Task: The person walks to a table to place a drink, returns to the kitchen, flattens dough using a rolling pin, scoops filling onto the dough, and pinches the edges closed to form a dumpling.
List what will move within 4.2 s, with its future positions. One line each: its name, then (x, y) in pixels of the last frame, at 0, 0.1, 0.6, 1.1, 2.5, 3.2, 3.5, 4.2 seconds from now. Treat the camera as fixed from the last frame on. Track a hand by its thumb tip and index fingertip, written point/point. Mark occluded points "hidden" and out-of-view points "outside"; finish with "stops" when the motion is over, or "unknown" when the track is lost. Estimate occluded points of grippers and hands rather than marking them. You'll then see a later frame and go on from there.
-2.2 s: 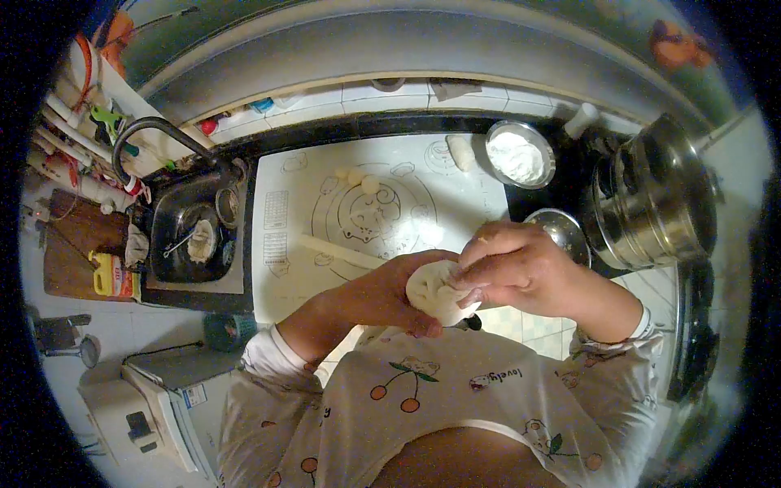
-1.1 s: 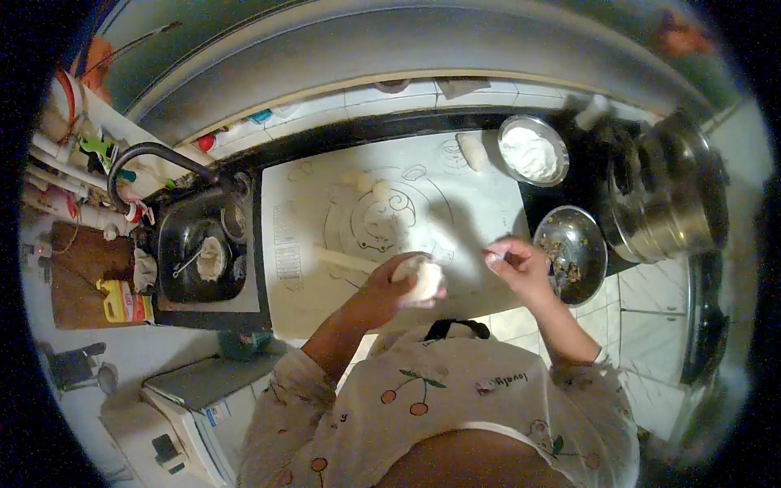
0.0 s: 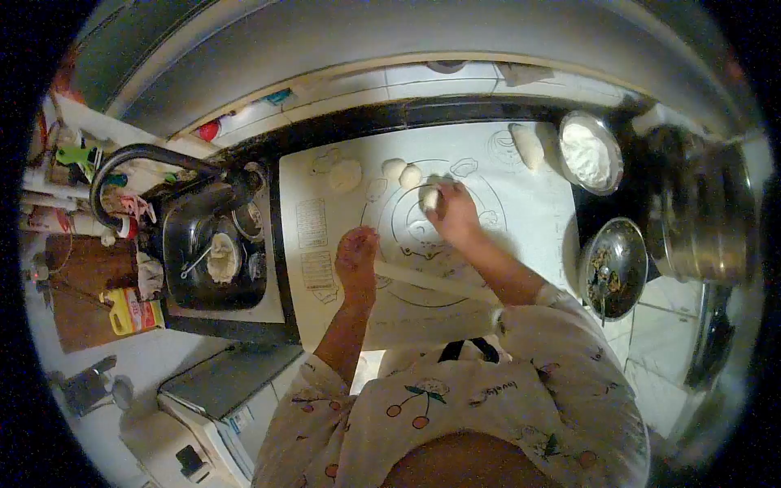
dough piece / dumpling wrapper: (430, 198) (411, 237) (388, 291) hidden hidden (403, 288) (408, 286) (421, 280)
white rolling pin: (430, 282) (430, 282) (413, 257) (444, 253) (397, 285) (390, 331) (387, 285) (404, 311)
left hand: (374, 239)/(364, 228) (396, 253)/(391, 238) (405, 303)/(403, 290) (438, 278)/(420, 238) (412, 258)/(389, 226) (389, 333)/(367, 307) (416, 237)/(389, 207) (406, 303)/(384, 272)
right hand: (427, 212)/(434, 187) (415, 254)/(421, 223) (450, 286)/(457, 269) (481, 293)/(488, 277) (418, 266)/(416, 258) (420, 281)/(422, 266) (422, 274)/(417, 260) (447, 276)/(445, 265)

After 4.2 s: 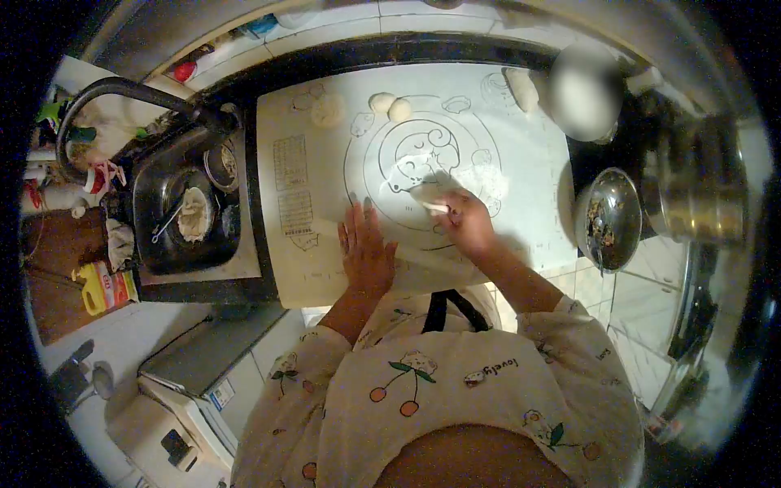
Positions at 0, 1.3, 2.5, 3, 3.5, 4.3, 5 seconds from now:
dough piece / dumpling wrapper: (417, 211) (424, 209) (427, 205) (436, 202) (424, 204) (437, 203) (435, 201)
white rolling pin: (397, 250) (403, 245) (395, 240) (400, 200) (400, 244) (400, 197) (402, 237)
left hand: (395, 247)/(372, 209) (405, 241)/(376, 206) (405, 249)/(385, 219) (432, 167)/(411, 130) (407, 252)/(385, 218) (430, 160)/(410, 125) (409, 235)/(394, 217)
right hand: (440, 215)/(439, 202) (447, 208)/(447, 199) (447, 194)/(449, 188) (446, 186)/(447, 177) (441, 188)/(439, 179) (444, 183)/(448, 176) (451, 192)/(456, 186)

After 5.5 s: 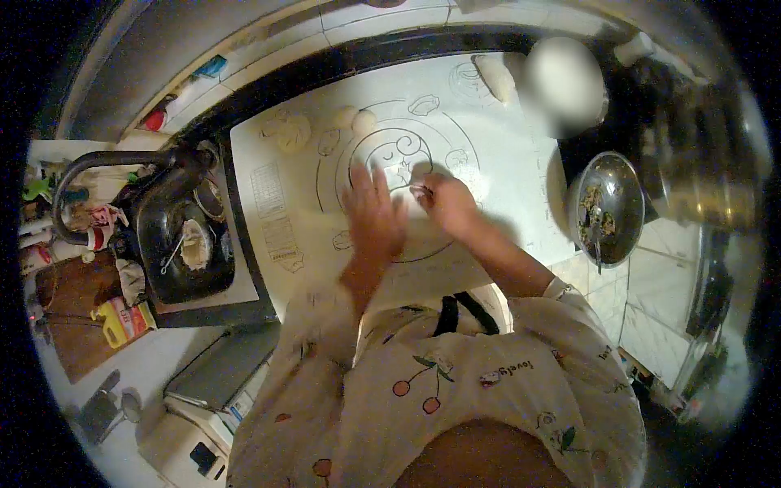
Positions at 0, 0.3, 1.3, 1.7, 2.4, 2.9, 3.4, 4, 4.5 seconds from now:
dough piece / dumpling wrapper: (414, 216) (413, 211) (398, 222) (433, 197) (501, 233) (538, 228) (552, 246) (571, 258) (575, 259)
white rolling pin: (381, 229) (378, 213) (382, 259) (379, 225) (383, 193) stops
metal spoon: (597, 238) (597, 238) (597, 238) (597, 238) (597, 238) (597, 238) (619, 222) (613, 252) (607, 256)
left hand: (403, 206)/(376, 171) (400, 188)/(374, 153) (392, 271)/(373, 238) (383, 221)/(378, 206) (482, 230)/(500, 216) (509, 198)/(538, 198) (544, 222)/(552, 228) (566, 235)/(575, 242) (573, 235)/(579, 242)
right hand: (422, 198)/(420, 186) (422, 196)/(421, 187) (409, 204)/(408, 196) (438, 190)/(435, 181) (538, 202)/(534, 197) (612, 287)/(626, 268) (638, 235)/(637, 232) (638, 267)/(631, 262) (631, 273)/(622, 269)

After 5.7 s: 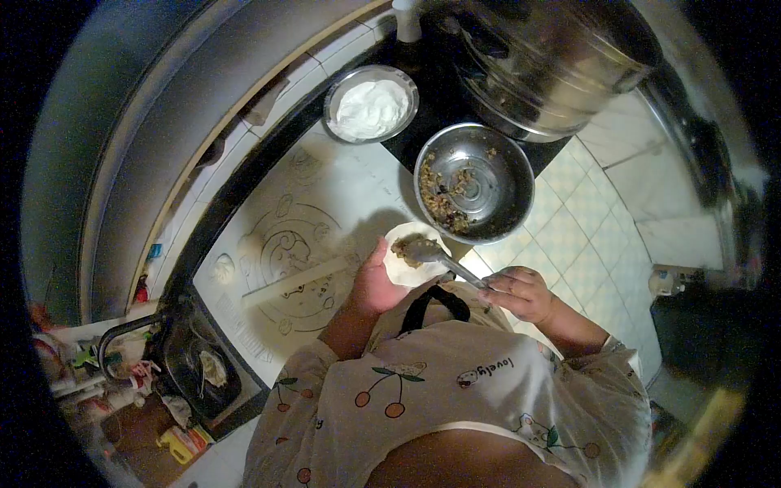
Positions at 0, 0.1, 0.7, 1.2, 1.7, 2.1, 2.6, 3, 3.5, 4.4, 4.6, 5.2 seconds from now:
dough piece / dumpling wrapper: (414, 254) (414, 253) (388, 257) (351, 277) (323, 302) (320, 298) (315, 290) (322, 301) (320, 304) (344, 316) (352, 318) (352, 313)
metal spoon: (445, 261) (441, 267) (467, 239) (395, 266) stops
left hand: (382, 234)/(420, 227) (380, 232)/(418, 226) (382, 260)/(392, 243) (344, 280)/(347, 263) (287, 300)/(324, 276) (318, 307)/(308, 284) (318, 310)/(313, 290) (348, 319)/(330, 278) (355, 298)/(333, 266) (380, 320)/(351, 287) (385, 330)/(368, 290) (382, 321)/(365, 280)
right hand: (492, 302)/(482, 294) (490, 307)/(479, 297) (482, 271)/(483, 248) (394, 279)/(384, 273) (356, 286)/(346, 262) (355, 279)/(355, 270) (350, 274)/(351, 266) (344, 275)/(342, 265) (358, 305)/(325, 291) (374, 299)/(366, 290) (376, 299)/(367, 288) (380, 311)/(364, 293)

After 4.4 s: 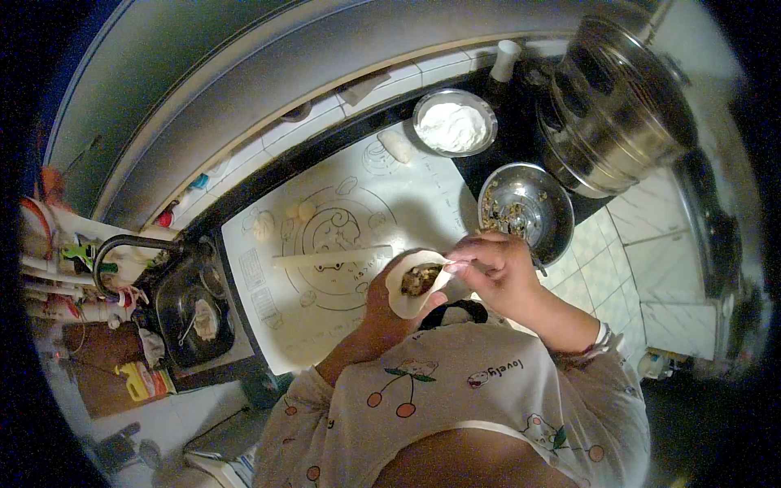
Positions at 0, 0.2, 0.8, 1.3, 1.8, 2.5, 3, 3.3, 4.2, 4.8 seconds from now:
dough piece / dumpling wrapper: (417, 282) (424, 286) (430, 279) (430, 271) (425, 271) (419, 270) (416, 272) (418, 276) (437, 290) (433, 282)
left hand: (445, 296)/(429, 260) (448, 305)/(440, 268) (451, 295)/(446, 255) (450, 290)/(443, 254) (448, 287)/(440, 247) (445, 286)/(435, 245) (444, 282)/(432, 248) (442, 288)/(432, 251) (455, 303)/(451, 225) (458, 291)/(446, 251)
right hand: (455, 270)/(451, 260) (457, 270)/(451, 259) (460, 281)/(452, 260) (462, 264)/(454, 252) (457, 266)/(453, 250) (449, 266)/(443, 231) (447, 281)/(445, 263) (447, 261)/(439, 248) (462, 282)/(448, 269) (451, 301)/(445, 269)

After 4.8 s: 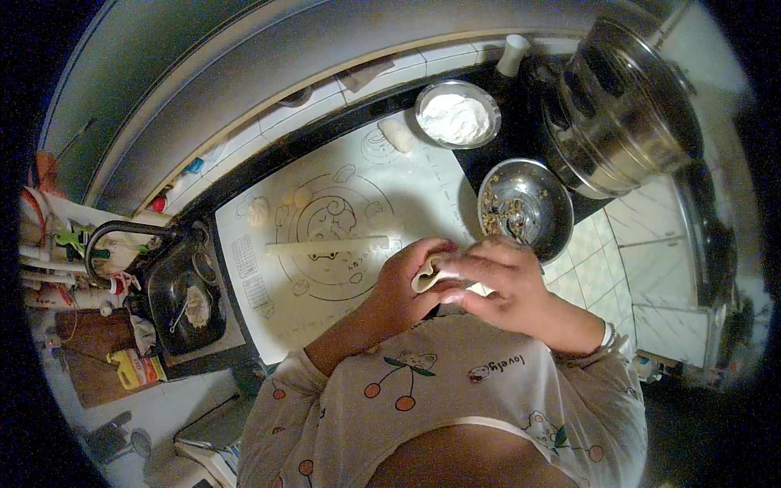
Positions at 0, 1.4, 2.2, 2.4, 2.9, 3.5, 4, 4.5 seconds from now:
dough piece / dumpling wrapper: (433, 278) (434, 275) (436, 279) (435, 292) (437, 295) (442, 292) (433, 317) (366, 314)
left hand: (457, 288)/(447, 246) (451, 286)/(450, 260) (419, 273)/(444, 264) (425, 280)/(445, 277) (425, 297)/(450, 276) (440, 300)/(447, 259) (432, 324)/(443, 298) (382, 331)/(386, 298)
right hand: (451, 299)/(447, 266) (448, 274)/(440, 260) (444, 270)/(433, 250) (438, 286)/(421, 272) (445, 290)/(433, 275) (439, 316)/(444, 294) (429, 324)/(421, 311) (366, 322)/(354, 305)

